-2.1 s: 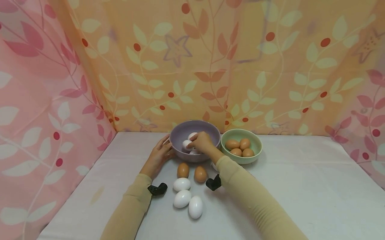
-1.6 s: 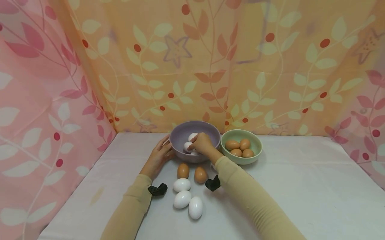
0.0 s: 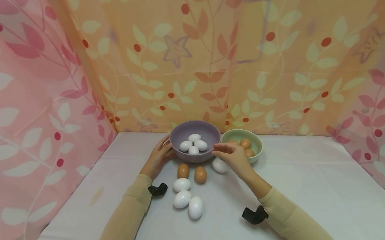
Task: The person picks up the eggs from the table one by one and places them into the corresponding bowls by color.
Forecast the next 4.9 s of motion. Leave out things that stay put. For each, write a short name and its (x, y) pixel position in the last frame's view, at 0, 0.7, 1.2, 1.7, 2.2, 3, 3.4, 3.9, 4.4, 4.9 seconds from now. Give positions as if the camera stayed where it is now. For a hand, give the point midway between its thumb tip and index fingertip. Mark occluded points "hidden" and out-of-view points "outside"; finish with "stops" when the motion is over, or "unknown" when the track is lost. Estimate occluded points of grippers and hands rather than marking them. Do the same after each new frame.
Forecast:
white egg: (220, 165) (220, 165) (220, 165) (220, 165) (219, 166) (219, 166) (218, 166) (216, 163) (209, 153) (200, 148)
right hand: (213, 149) (219, 157) (220, 159) (220, 161) (220, 162) (218, 165) (216, 166) (215, 162) (208, 152) (198, 147)

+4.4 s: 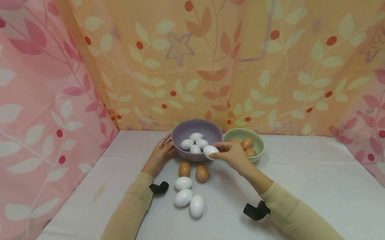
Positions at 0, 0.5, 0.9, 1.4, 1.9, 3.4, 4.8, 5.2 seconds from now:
white egg: (211, 152) (202, 147) (197, 144) (192, 142) (186, 143) (188, 148) (191, 149) (191, 149)
right hand: (210, 151) (200, 146) (195, 142) (190, 142) (184, 143) (186, 149) (198, 147) (204, 155)

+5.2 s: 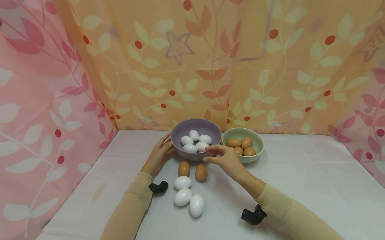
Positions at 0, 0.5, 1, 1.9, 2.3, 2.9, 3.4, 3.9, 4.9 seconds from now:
brown egg: (202, 173) (202, 173) (202, 173) (202, 173) (201, 173) (200, 172) (208, 168) (216, 161) (232, 144)
right hand: (204, 155) (206, 161) (206, 166) (201, 171) (200, 172) (199, 171) (207, 167) (215, 158) (231, 141)

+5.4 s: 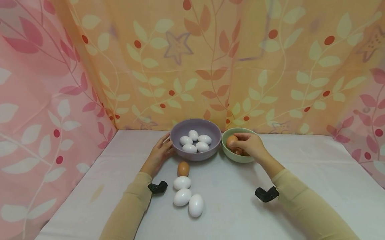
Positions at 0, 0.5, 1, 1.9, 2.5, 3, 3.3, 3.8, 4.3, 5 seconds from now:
right hand: (231, 139) (230, 139) (229, 140) (229, 141) (228, 142) (228, 142) (228, 142) (228, 143) (231, 136) (216, 161)

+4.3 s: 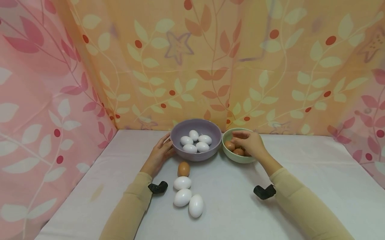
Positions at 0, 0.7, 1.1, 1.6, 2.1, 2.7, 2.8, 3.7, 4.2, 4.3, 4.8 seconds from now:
white egg: (196, 206) (196, 206) (196, 206) (196, 206) (196, 206) (196, 206) (196, 206) (196, 207) (198, 189) (200, 184) (205, 156)
right hand: (232, 137) (216, 162) (207, 180) (200, 196) (197, 202) (193, 207) (193, 207) (193, 207) (197, 188) (198, 183) (203, 154)

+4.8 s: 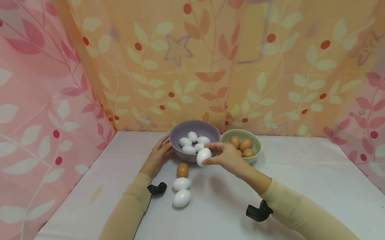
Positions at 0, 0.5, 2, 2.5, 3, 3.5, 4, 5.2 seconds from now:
white egg: (204, 157) (201, 146) (194, 140) (195, 140) (194, 142) stops
right hand: (202, 155) (199, 143) (192, 137) (192, 138) (191, 141) (192, 144) (190, 141) (184, 178)

